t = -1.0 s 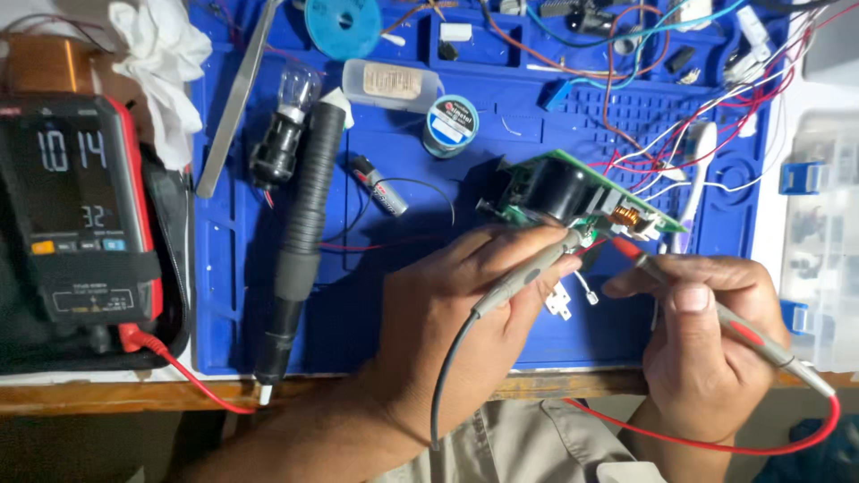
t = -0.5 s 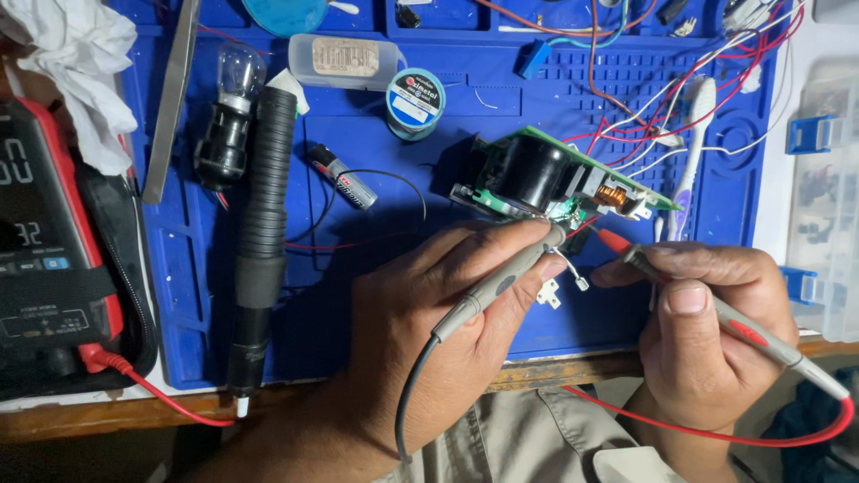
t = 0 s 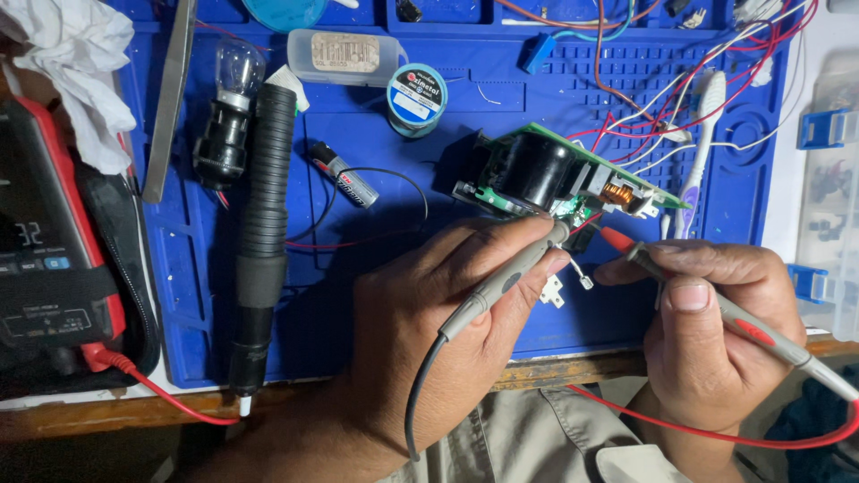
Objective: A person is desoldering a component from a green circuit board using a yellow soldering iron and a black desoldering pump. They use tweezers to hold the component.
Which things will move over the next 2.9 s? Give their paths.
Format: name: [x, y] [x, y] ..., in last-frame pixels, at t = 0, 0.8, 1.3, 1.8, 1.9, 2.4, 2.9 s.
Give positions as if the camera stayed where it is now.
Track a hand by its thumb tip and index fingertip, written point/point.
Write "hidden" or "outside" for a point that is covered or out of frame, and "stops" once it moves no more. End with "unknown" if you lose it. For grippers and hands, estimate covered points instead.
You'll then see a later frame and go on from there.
red-tipped multimeter probe with red lead: [727, 314] hidden hidden [665, 218] [715, 267] [725, 467] [626, 473]
gray multimeter probe with black lead: [503, 280] [538, 253] [550, 220] [561, 241] [542, 258] outside outside
left hand: [556, 264]/[553, 228] [562, 258]/[568, 234] [550, 246]/[573, 229] [557, 270]/[592, 248] [569, 274]/[582, 252] [627, 461]/[670, 425] outside/[583, 410]

